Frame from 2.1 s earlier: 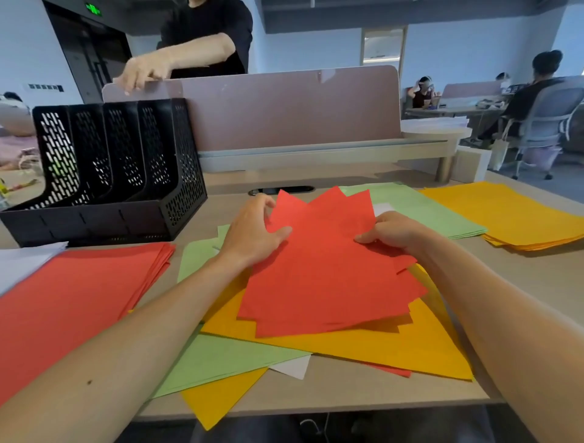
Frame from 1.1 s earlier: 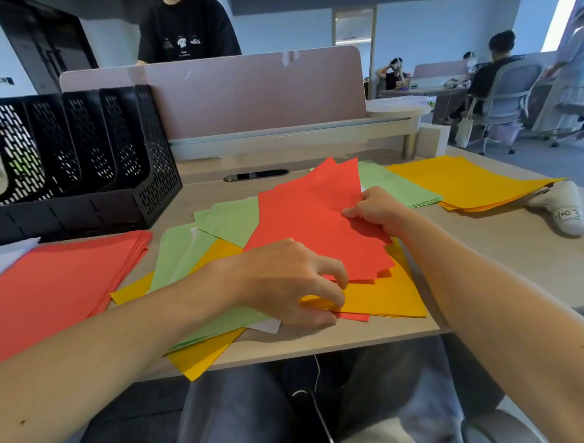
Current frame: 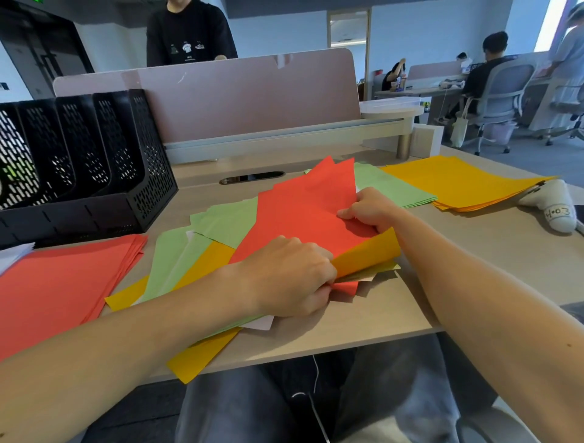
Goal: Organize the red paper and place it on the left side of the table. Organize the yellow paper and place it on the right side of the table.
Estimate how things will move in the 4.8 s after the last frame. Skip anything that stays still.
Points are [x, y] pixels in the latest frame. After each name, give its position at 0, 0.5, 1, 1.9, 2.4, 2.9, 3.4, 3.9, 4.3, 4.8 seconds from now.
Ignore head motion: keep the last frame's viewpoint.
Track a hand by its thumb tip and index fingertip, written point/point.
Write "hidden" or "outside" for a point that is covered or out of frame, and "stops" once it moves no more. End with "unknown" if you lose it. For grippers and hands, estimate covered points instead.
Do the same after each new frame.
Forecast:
stack of red paper: [306, 212] [310, 194] [315, 174] [318, 277] [315, 250] [282, 201] [105, 211] outside outside outside
red paper sheet: [342, 288] [278, 226] [265, 236] [299, 203] [317, 250] [291, 205] [156, 211] [20, 315] [27, 322] hidden
stack of yellow paper: [367, 254] [381, 206] [369, 213] [348, 303] stops
green paper sheets: hidden hidden [157, 262] [179, 329] stops
left hand: [337, 283]/[322, 284] [280, 162]/[273, 181] [257, 203]/[266, 187] [242, 155]/[241, 148] [246, 204]/[253, 207] [236, 157]/[214, 170] [94, 158]/[96, 160] outside [27, 272]/[5, 260] [229, 261]/[187, 263]

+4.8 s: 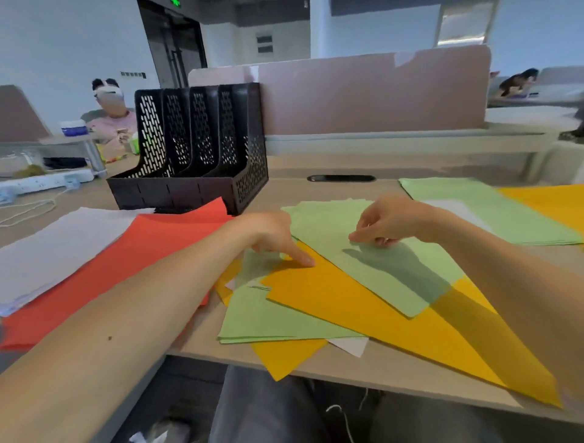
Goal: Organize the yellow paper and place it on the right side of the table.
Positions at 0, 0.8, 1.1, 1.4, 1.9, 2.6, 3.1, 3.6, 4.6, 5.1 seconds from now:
stack of yellow paper: [392, 324] [363, 317] [350, 314] [311, 300] [276, 266] [301, 245] [343, 259] [344, 251] [339, 252] [365, 265]
yellow paper sheet: [283, 356] [283, 356] [283, 356] [283, 356] [283, 356] [283, 356] [283, 356] [257, 305] [245, 159] [327, 243]
left hand: [319, 262]/[277, 254] [285, 226]/[293, 227] [289, 245]/[292, 237] [254, 217]/[253, 208] [241, 219]/[238, 214] [248, 217]/[246, 224] [250, 276]/[225, 269] [239, 223]/[231, 229] [225, 117]/[227, 133] [359, 260]/[358, 248]
right hand: [346, 236]/[359, 240] [311, 250]/[310, 209] [303, 260]/[305, 228] [313, 250]/[318, 234] [306, 259]/[309, 230] [339, 234]/[343, 235] [370, 236]/[379, 235] [368, 239]/[379, 237] [367, 234]/[366, 232] [352, 227]/[355, 233]

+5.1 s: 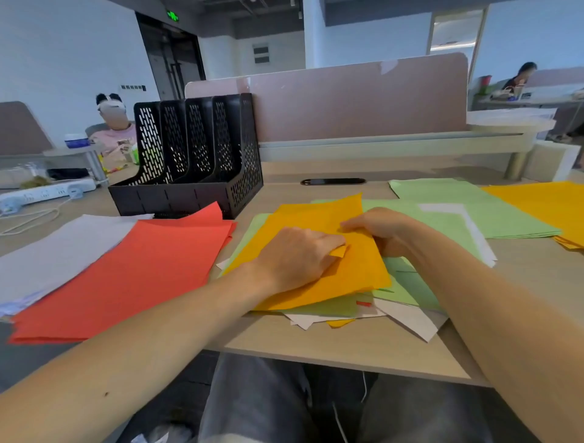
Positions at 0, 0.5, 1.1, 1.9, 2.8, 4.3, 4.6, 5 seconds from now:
stack of yellow paper: [351, 260] [336, 238] [335, 236] [327, 231] [356, 219] [342, 230] [342, 232] [342, 228]
yellow paper sheet: [310, 237] [332, 239] [331, 238] [325, 233] hidden hidden hidden hidden
yellow paper sheet: hidden hidden hidden [311, 290] [264, 179] [342, 230] [342, 232] [342, 228]
yellow paper sheet: [339, 323] [339, 323] [339, 323] [339, 323] [339, 323] [335, 313] [338, 298] [343, 275]
left hand: [341, 253]/[342, 243] [325, 302]/[341, 271] [310, 301]/[328, 282] [272, 282]/[295, 277] [206, 117]/[220, 125] [332, 316]/[336, 304] [341, 303]/[329, 303] [322, 259]/[321, 262]
right hand: [338, 224]/[342, 230] [357, 231]/[362, 229] [357, 230]/[361, 226] [356, 231]/[361, 227] [357, 229]/[359, 231] [371, 224]/[377, 223] stops

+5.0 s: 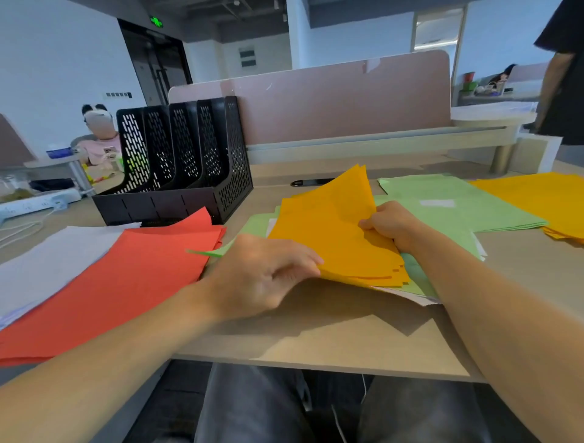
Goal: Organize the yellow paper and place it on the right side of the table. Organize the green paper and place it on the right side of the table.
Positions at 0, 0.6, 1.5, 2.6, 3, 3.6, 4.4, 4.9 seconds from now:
stack of yellow paper: [333, 228] [368, 217] [376, 273] [360, 145] [389, 141] [560, 163] outside [560, 200]
yellow paper sheet: [333, 228] [368, 220] hidden hidden hidden hidden hidden hidden
yellow paper sheet: [333, 277] [280, 199] [375, 272] [367, 154] [383, 150] [546, 174] [581, 209] hidden
left hand: [312, 262]/[310, 265] [229, 103]/[233, 96] [326, 229]/[314, 208] [335, 146]/[332, 133] [352, 142]/[350, 144] [480, 168]/[474, 161] [514, 182]/[499, 189] [401, 194]/[381, 191]
right hand: [360, 223]/[366, 224] [370, 213]/[375, 218] [400, 218]/[411, 231] [417, 117]/[414, 116] [453, 183]/[451, 185] outside outside [467, 203]/[478, 210]

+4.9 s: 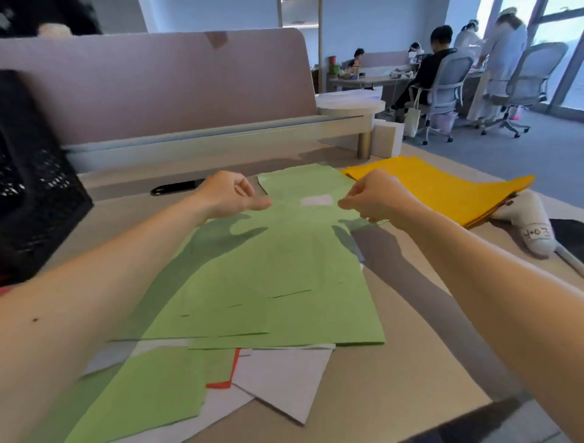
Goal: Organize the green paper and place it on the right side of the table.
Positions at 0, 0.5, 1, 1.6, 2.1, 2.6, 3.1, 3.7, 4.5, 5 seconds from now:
stack of green paper: [265, 274] [258, 252] [257, 262] [276, 242] [294, 241] [282, 266] [282, 263] [281, 262] [310, 288] [266, 285]
green paper sheets: [137, 393] [137, 393] [137, 393] [137, 393] [137, 393] [85, 410] [71, 358] [30, 322] [255, 305] [240, 292]
left hand: [276, 202]/[255, 198] [223, 286]/[200, 240] [188, 272]/[156, 278] [175, 275]/[184, 264] [169, 265]/[155, 295] [129, 280]/[101, 276] [78, 233]/[62, 253] [81, 194]/[84, 215] [288, 200]/[282, 229] [188, 233]/[183, 237]
right hand: [341, 203]/[352, 209] [291, 241]/[312, 211] [292, 237]/[304, 233] [313, 232]/[320, 227] [315, 228]/[324, 227] [308, 248]/[317, 243] [308, 246]/[315, 243] [303, 242]/[313, 239] [298, 201]/[299, 222] [286, 239]/[291, 236]

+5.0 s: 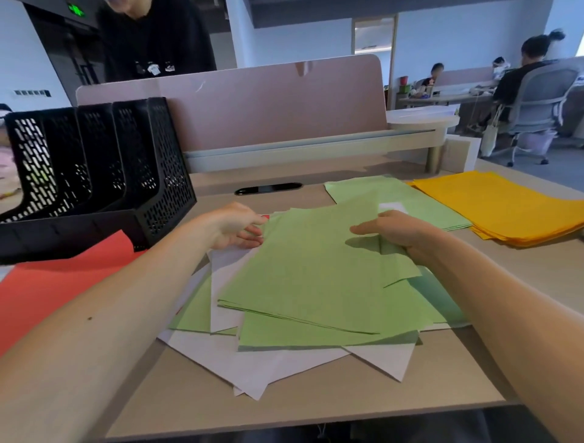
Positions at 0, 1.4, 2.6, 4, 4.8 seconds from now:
stack of green paper: [328, 274] [330, 270] [328, 270] [356, 268] [355, 273]
green paper sheets: [310, 269] [316, 270] [322, 265] hidden hidden
green paper sheet: [193, 311] [244, 219] [191, 192] [326, 251] [338, 261]
red paper sheet: [265, 216] [263, 210] [263, 214] [293, 314] [247, 248]
left hand: [268, 222]/[262, 226] [249, 231]/[236, 230] [189, 164]/[195, 152] [274, 213]/[262, 209] [237, 224]/[243, 218]
right hand: [351, 234]/[355, 233] [358, 243]/[364, 240] [361, 242]/[368, 240] [378, 220]/[383, 220] [381, 231]/[391, 234]

